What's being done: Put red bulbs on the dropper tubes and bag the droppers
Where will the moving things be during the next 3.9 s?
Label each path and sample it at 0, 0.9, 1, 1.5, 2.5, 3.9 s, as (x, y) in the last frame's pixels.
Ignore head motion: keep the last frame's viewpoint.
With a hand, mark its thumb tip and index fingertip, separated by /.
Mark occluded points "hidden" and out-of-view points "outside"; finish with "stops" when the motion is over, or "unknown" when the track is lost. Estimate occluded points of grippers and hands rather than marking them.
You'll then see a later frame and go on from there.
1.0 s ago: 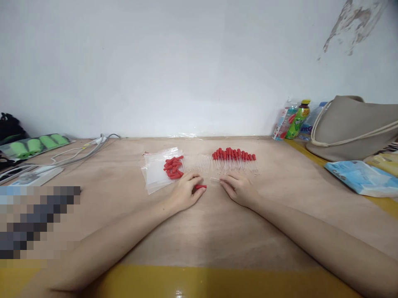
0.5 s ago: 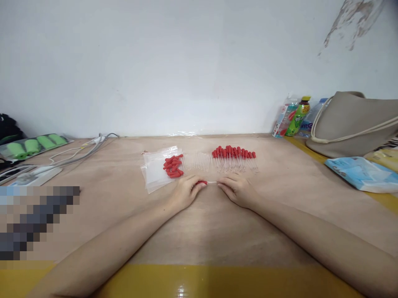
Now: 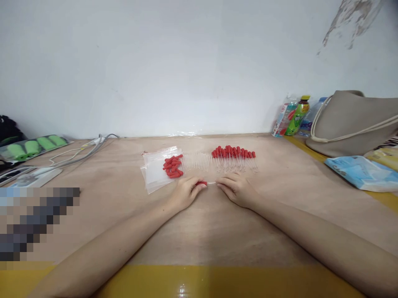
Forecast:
left hand: (205, 185)/(207, 184) (206, 191)/(208, 185) (205, 190)/(208, 182) (208, 194)/(210, 189) (205, 188)/(208, 182) (201, 186)/(203, 180)
right hand: (221, 185)/(216, 184) (218, 187)/(215, 187) (220, 188)/(214, 186) (218, 191)/(212, 191) (213, 188)/(216, 191) (208, 161)/(211, 161)

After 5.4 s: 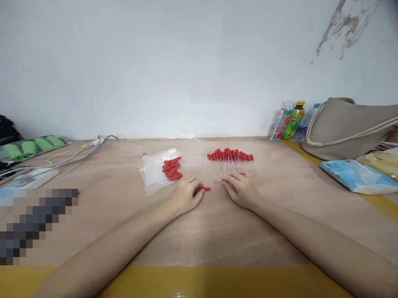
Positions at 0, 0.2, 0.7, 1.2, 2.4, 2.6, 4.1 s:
red rubber bulb: (205, 189) (206, 188) (204, 184) (206, 191) (203, 189) (211, 175) hidden
clear glass dropper tube: (220, 180) (218, 183) (215, 187) (216, 190) (214, 190) (222, 180) hidden
left hand: (204, 190)/(206, 188) (208, 189)/(209, 188) (206, 185)/(208, 185) (208, 193)/(212, 193) (208, 195)/(207, 183) (202, 191)/(201, 177) (183, 176)/(180, 174)
right hand: (226, 182)/(222, 182) (224, 184)/(220, 184) (221, 189)/(216, 188) (221, 190)/(216, 190) (216, 189)/(216, 194) (222, 181)/(220, 183) (207, 167)/(208, 169)

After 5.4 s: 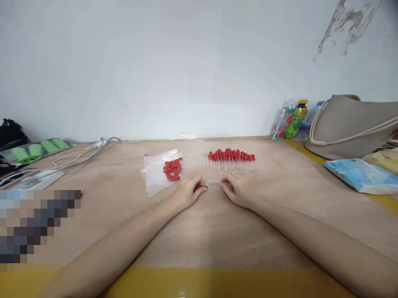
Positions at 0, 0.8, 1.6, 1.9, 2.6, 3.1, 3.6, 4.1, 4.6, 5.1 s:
clear glass dropper tube: (216, 182) (216, 187) (214, 191) (213, 190) hidden hidden hidden hidden hidden hidden
red rubber bulb: hidden hidden hidden hidden hidden hidden hidden (198, 180) (201, 183) (205, 188)
clear glass dropper tube: hidden hidden hidden hidden hidden hidden (205, 166) (222, 181) (216, 185) (215, 189)
left hand: (206, 188)/(203, 188) (207, 189)/(209, 190) (209, 193)/(209, 193) (207, 191)/(208, 190) (203, 189)/(203, 188) (203, 189)/(204, 188) (181, 178)/(181, 178) (197, 182)/(200, 181) (205, 187)/(202, 184) (207, 190)/(210, 189)
right hand: (223, 184)/(223, 185) (221, 187)/(214, 185) (216, 189)/(217, 194) (213, 190)/(216, 193) (215, 158)/(217, 161) (208, 162)/(211, 164) (208, 168)/(211, 170) (230, 186)/(226, 186) (223, 188)/(222, 189) (222, 190)/(220, 192)

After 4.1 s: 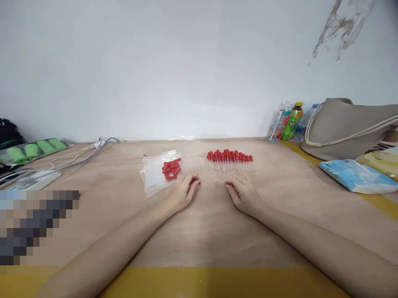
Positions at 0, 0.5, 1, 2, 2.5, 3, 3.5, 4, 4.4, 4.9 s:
red rubber bulb: (197, 180) (200, 184) (203, 189) (204, 194) (222, 166) hidden hidden hidden hidden hidden
clear glass dropper tube: (221, 181) (215, 185) (214, 189) (214, 193) (230, 171) hidden hidden hidden hidden hidden
red rubber bulb: hidden hidden hidden hidden hidden hidden hidden hidden (174, 171) (198, 186)
clear glass dropper tube: hidden hidden hidden hidden hidden hidden hidden (208, 166) (218, 175) (215, 181)
left hand: (196, 182)/(199, 181) (203, 187)/(200, 184) (206, 190)/(209, 189) (208, 196)/(209, 196) (201, 190)/(201, 190) (201, 191)/(201, 192) (201, 191)/(201, 192) (179, 172)/(176, 170) (176, 172)/(175, 172) (201, 188)/(201, 185)
right hand: (228, 186)/(225, 186) (221, 188)/(221, 190) (220, 191)/(218, 193) (215, 192)/(218, 198) (218, 167)/(219, 175) (207, 160)/(210, 164) (203, 164)/(205, 165) (210, 167)/(212, 168) (225, 181)/(220, 178) (221, 184)/(220, 185)

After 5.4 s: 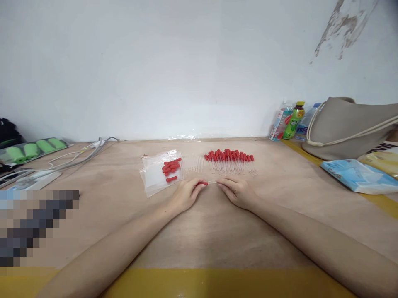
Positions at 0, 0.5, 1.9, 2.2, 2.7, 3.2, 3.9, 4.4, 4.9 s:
red rubber bulb: (203, 183) (204, 186) (202, 189) (202, 190) (204, 190) (220, 161) hidden hidden hidden
clear glass dropper tube: (214, 183) (214, 187) (212, 189) (212, 191) (212, 190) (227, 168) hidden hidden hidden
red rubber bulb: (172, 179) (172, 179) (172, 179) (172, 179) (172, 179) (172, 179) (172, 179) (172, 179) (185, 181)
left hand: (204, 185)/(207, 184) (205, 187)/(208, 188) (205, 192)/(208, 189) (204, 192)/(207, 191) (204, 191)/(206, 192) (202, 192)/(203, 182) (202, 193)/(203, 188) (203, 193)/(204, 188) (174, 176)/(174, 178)
right hand: (222, 186)/(215, 183) (220, 189)/(214, 188) (213, 189)/(215, 192) (215, 191)/(217, 193) (218, 191)/(213, 191) (215, 163)/(216, 168) (207, 159)/(211, 160) (204, 164)/(205, 163) (210, 165)/(210, 165)

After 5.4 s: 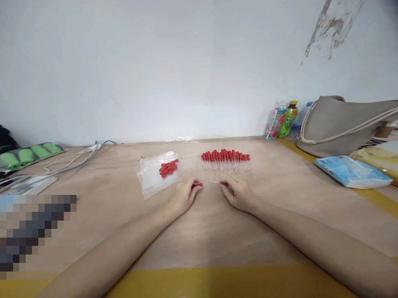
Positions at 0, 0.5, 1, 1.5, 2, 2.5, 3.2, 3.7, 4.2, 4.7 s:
red rubber bulb: (198, 185) (200, 184) (202, 191) (201, 194) (201, 194) (213, 165) hidden hidden hidden hidden
clear glass dropper tube: (216, 182) (211, 186) (211, 190) (211, 193) (210, 194) (223, 171) hidden hidden hidden hidden
left hand: (199, 186)/(200, 183) (202, 187)/(205, 187) (205, 193)/(206, 193) (206, 196)/(206, 196) (206, 197)/(206, 196) (198, 191)/(199, 186) (198, 191)/(200, 189) (198, 191)/(200, 190) (198, 191)/(200, 190) (193, 182)/(190, 185)
right hand: (225, 187)/(220, 186) (219, 189)/(215, 190) (219, 189)/(214, 190) (214, 192)/(216, 196) (211, 192)/(213, 199) (220, 171)/(224, 180) (200, 159)/(206, 161) (197, 163)/(200, 163) (197, 164)/(199, 164) (205, 165)/(206, 166)

